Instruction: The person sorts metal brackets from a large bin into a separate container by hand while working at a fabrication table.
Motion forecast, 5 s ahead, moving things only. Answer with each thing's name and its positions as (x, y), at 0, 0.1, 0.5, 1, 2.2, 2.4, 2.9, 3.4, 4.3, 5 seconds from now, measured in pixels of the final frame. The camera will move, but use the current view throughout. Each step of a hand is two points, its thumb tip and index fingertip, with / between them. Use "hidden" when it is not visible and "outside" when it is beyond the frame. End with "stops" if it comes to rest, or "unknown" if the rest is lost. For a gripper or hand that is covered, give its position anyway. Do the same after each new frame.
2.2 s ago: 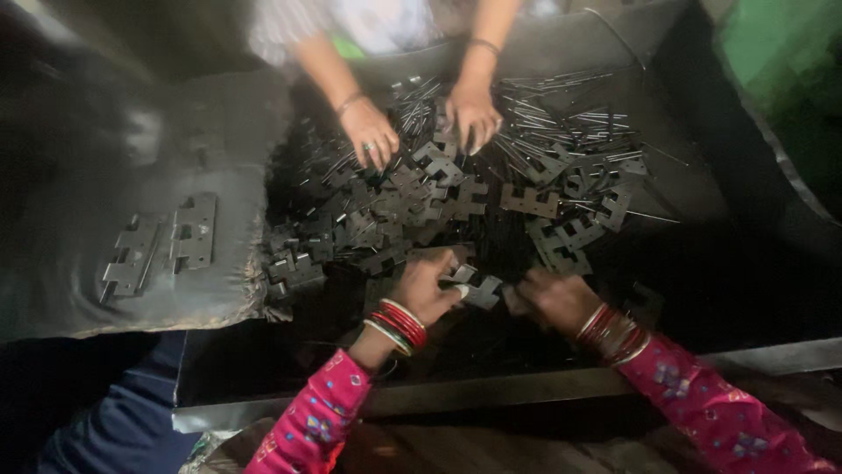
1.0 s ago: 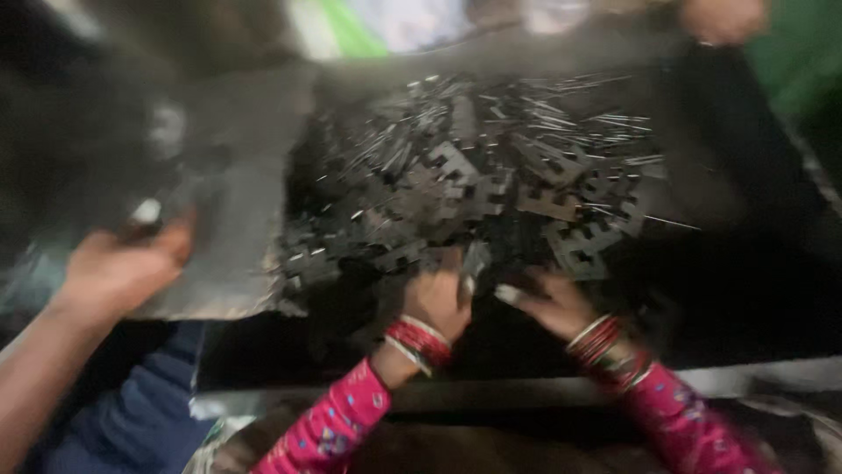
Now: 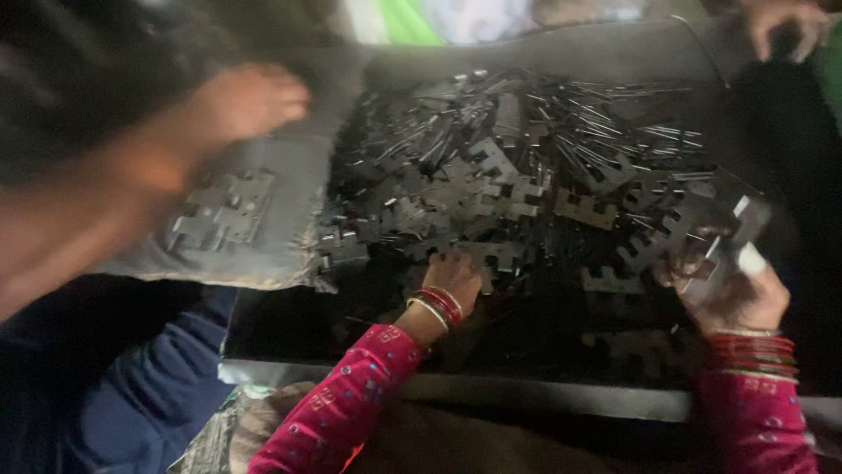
notched metal hinge plate: (724, 246) (707, 263) (558, 310) (675, 245) (254, 146) (236, 166) hidden hidden hidden hidden
notched metal hinge plate: hidden hidden (471, 258) (435, 207) (250, 145) (229, 163) hidden hidden hidden hidden
notched metal hinge plate: hidden hidden hidden hidden hidden (612, 295) (745, 274) (619, 263) (418, 168) (198, 218)
notched metal hinge plate: hidden hidden hidden hidden hidden hidden hidden (503, 233) (414, 170) (189, 217)
left hand: (470, 293)/(477, 275) (474, 295)/(479, 273) (465, 274)/(464, 261) (432, 209)/(436, 193) (257, 148)/(235, 132) (400, 205)/(395, 189) (481, 261)/(479, 257) (478, 233)/(479, 218) (397, 209)/(399, 175) (465, 267)/(460, 268)
right hand: (743, 259)/(713, 235) (696, 242)/(682, 238) (571, 319)/(558, 311) (700, 238)/(676, 228) (616, 310)/(623, 289) (631, 300)/(639, 280) (755, 259)/(720, 250) (594, 277)/(592, 263) (614, 288)/(611, 263) (606, 324)/(613, 296)

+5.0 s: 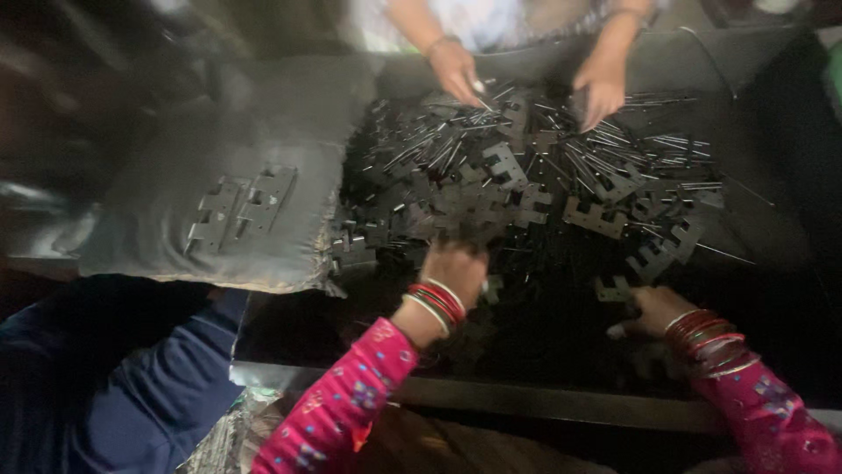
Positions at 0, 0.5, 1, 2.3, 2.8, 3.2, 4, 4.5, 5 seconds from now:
notched metal hinge plate: (618, 291) (626, 293) (655, 280) (397, 163) (256, 199) stops
notched metal hinge plate: hidden hidden (484, 251) (393, 165) (246, 197) stops
notched metal hinge plate: hidden hidden hidden hidden (610, 274) (705, 251) (669, 235) (541, 285) (219, 172)
notched metal hinge plate: hidden hidden hidden hidden hidden hidden (501, 225) (525, 282) (213, 173)
left hand: (478, 271)/(472, 271) (485, 281)/(483, 273) (486, 251)/(480, 240) (388, 211)/(382, 172) (428, 224)/(415, 220) (458, 272)/(452, 276) (472, 209)/(500, 217) (530, 301)/(529, 285) (222, 188)/(221, 189)
right hand: (617, 333)/(624, 306) (609, 352)/(585, 309) (625, 286)/(621, 269) (590, 294)/(603, 269) (612, 300)/(613, 271) (682, 238)/(671, 239) (637, 234)/(635, 238) (563, 273)/(546, 268) (618, 336)/(616, 302)

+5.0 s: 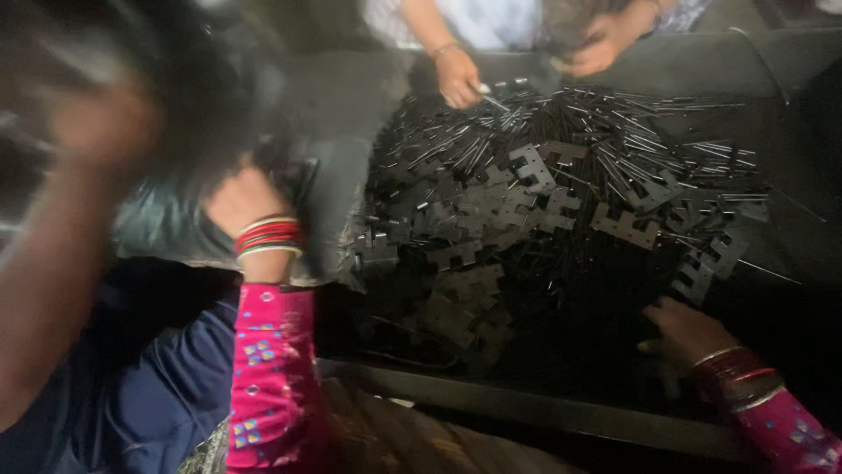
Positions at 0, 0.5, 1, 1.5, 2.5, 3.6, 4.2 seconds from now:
notched metal hinge plate: (257, 158) (244, 200) hidden hidden hidden hidden hidden
notched metal hinge plate: (251, 158) (235, 198) hidden hidden hidden hidden hidden
notched metal hinge plate: hidden (668, 286) (600, 279) (597, 287) (485, 206) hidden hidden
notched metal hinge plate: hidden hidden hidden (504, 215) (481, 205) hidden hidden
notched metal hinge plate: hidden hidden hidden hidden hidden (806, 248) (534, 318)
left hand: (259, 173)/(257, 175) (463, 234)/(456, 233) (459, 247)/(457, 225) (493, 221)/(486, 208) (471, 239)/(472, 202) (482, 269)/(479, 264) (506, 236)/(504, 224)
right hand: (645, 348)/(646, 312) (657, 306)/(649, 271) (575, 291)/(602, 292) (589, 288)/(604, 282) (644, 290)/(680, 282) outside/(831, 284) (540, 335)/(515, 308)

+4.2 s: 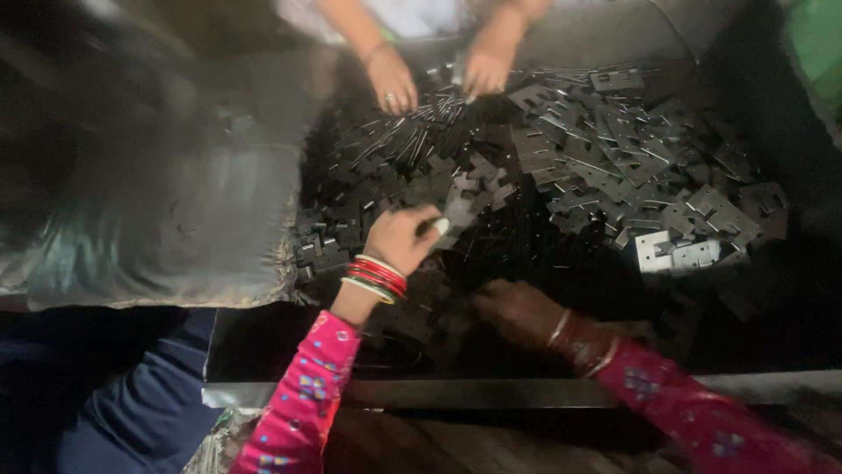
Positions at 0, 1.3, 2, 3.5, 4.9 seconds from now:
notched metal hinge plate: (484, 303) (554, 264) (404, 164) hidden hidden
notched metal hinge plate: (455, 215) (445, 226) (401, 166) hidden hidden
notched metal hinge plate: hidden hidden hidden (459, 284) (242, 156)
notched metal hinge plate: hidden hidden hidden (493, 234) (248, 155)
left hand: (442, 227)/(440, 216) (435, 215)/(438, 203) (375, 206)/(379, 177) (456, 267)/(464, 234) (257, 190)/(245, 175)
right hand: (493, 317)/(465, 296) (556, 241)/(535, 236) (629, 260)/(671, 266) (508, 242)/(500, 227) (601, 223)/(609, 214)

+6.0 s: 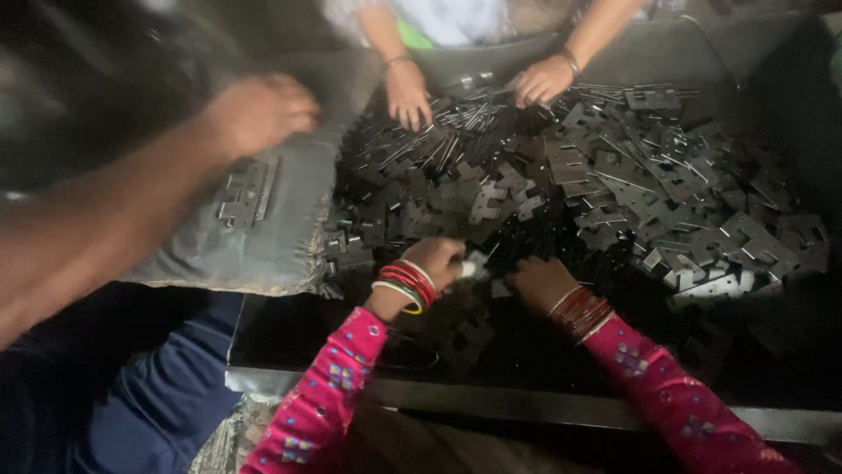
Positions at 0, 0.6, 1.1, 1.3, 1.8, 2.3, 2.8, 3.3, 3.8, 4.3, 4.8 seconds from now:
notched metal hinge plate: (472, 267) (452, 218) (463, 228) (460, 223) (513, 256) (403, 163) (243, 199) stops
notched metal hinge plate: hidden (502, 290) (489, 293) (512, 281) (555, 258) (407, 162) (255, 200) stops
notched metal hinge plate: hidden hidden hidden hidden hidden hidden (603, 235) (637, 242) (576, 244) (545, 255) (604, 264)
left hand: (465, 272)/(458, 266) (439, 222)/(445, 209) (454, 232)/(456, 222) (451, 227)/(452, 220) (521, 286)/(512, 260) (385, 204)/(384, 182) (338, 197)/(317, 175) (452, 288)/(436, 272) (477, 288)/(474, 275) (469, 255)/(461, 246) (505, 283)/(518, 275)
right hand: (524, 292)/(514, 284) (520, 300)/(511, 285) (506, 296)/(500, 289) (533, 288)/(513, 274) (560, 254)/(558, 245) (602, 228)/(602, 220) (593, 271)/(591, 259) (692, 249)/(686, 243) (563, 255)/(574, 266) (532, 279)/(541, 259) (605, 242)/(598, 247)

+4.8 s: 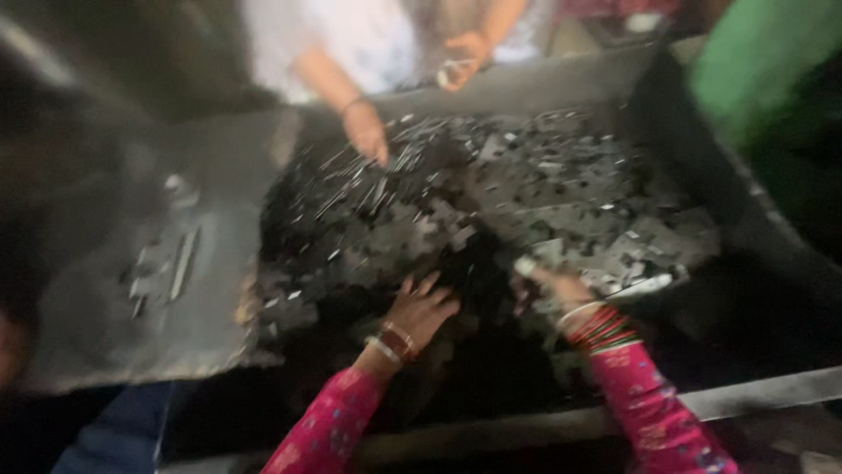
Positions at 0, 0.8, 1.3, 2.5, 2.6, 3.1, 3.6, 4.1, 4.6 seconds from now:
notched metal hinge plate: (529, 283) (411, 251) (100, 273) (121, 295) stops
notched metal hinge plate: (437, 305) (406, 252) (93, 276) (113, 292) stops
notched metal hinge plate: hidden hidden hidden hidden hidden (407, 290) (406, 285) (365, 267) (401, 284)
notched metal hinge plate: hidden hidden hidden hidden hidden hidden (504, 324) (529, 270) (469, 261)
left hand: (443, 314)/(454, 305) (394, 281)/(390, 245) (91, 284)/(82, 275) (422, 338)/(419, 325) (423, 333)/(422, 323) (408, 290)/(397, 273) (402, 284)/(398, 270) (353, 249)/(359, 241) (399, 281)/(393, 267)
right hand: (525, 263)/(520, 268) (508, 310)/(501, 295) (504, 335)/(517, 311) (514, 305)/(523, 287) (520, 295)/(526, 280) (570, 277)/(574, 268) (499, 333)/(516, 315) (518, 263)/(509, 259) (461, 274)/(477, 267)

